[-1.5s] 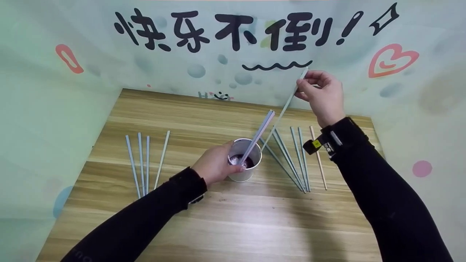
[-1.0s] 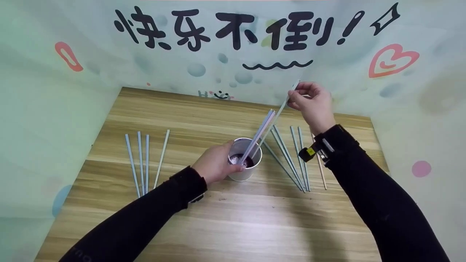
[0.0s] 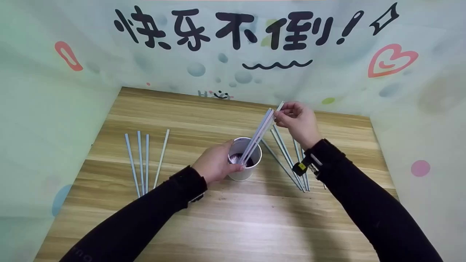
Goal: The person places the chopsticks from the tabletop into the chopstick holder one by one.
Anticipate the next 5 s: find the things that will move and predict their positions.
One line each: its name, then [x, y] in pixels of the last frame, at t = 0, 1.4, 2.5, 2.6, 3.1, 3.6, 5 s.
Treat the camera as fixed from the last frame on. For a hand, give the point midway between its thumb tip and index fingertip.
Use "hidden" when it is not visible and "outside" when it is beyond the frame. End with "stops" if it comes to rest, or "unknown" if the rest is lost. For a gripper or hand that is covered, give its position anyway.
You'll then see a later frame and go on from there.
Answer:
right hand: [275, 107] [271, 116] [313, 117] [315, 118] [317, 122] [314, 126] [309, 127]

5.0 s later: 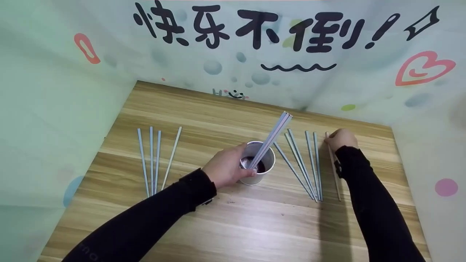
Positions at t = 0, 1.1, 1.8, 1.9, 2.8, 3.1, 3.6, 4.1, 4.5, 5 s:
pink chopstick: [333, 166] [340, 158] [344, 146] [342, 143] [332, 129] [323, 126] [312, 119] [299, 118] [293, 123] [283, 133]
right hand: [326, 134] [339, 124] [348, 107] [349, 105] [344, 89] [337, 87] [327, 80] [316, 81] [308, 89] [300, 101]

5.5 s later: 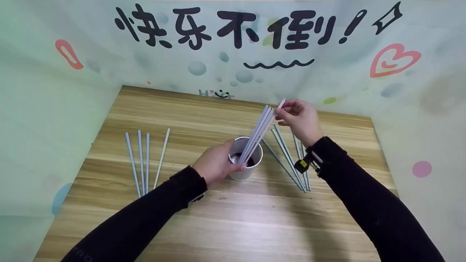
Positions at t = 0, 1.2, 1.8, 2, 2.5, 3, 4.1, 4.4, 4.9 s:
right hand: [275, 104] [267, 116] [286, 114] [294, 114] [305, 121] [307, 124] [299, 127] stops

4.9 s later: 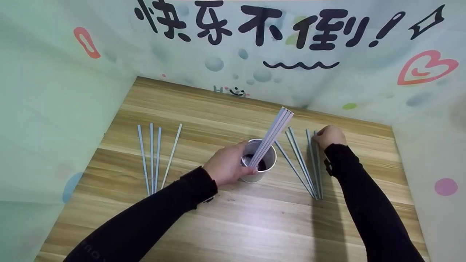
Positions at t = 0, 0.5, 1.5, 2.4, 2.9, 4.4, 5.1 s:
blue chopstick: [319, 164] [323, 165] [334, 153] [332, 140] [328, 126] [294, 120] [284, 131]
right hand: [314, 132] [316, 132] [333, 116] [340, 98] [340, 83] [312, 79] [302, 97]

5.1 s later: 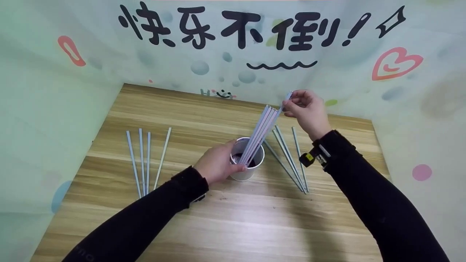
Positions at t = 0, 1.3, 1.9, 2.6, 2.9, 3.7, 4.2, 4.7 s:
blue chopstick: [269, 128] [262, 138] stops
right hand: [284, 95] [272, 112] [276, 109] [295, 115] [297, 124] [301, 127] [297, 127] [292, 129]

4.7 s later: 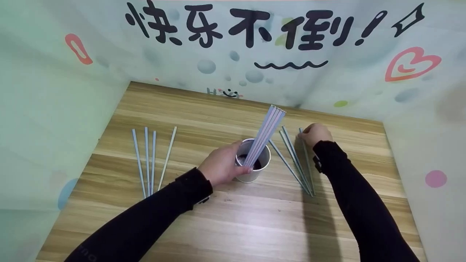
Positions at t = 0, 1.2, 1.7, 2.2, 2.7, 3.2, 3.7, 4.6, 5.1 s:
blue chopstick: [307, 162] [310, 162] [314, 153] [318, 144] [316, 132] [311, 123] [305, 115] [286, 120] [280, 125]
right hand: [300, 130] [301, 131] [306, 123] [314, 110] [317, 97] [317, 86] [317, 76] [300, 81] [295, 92]

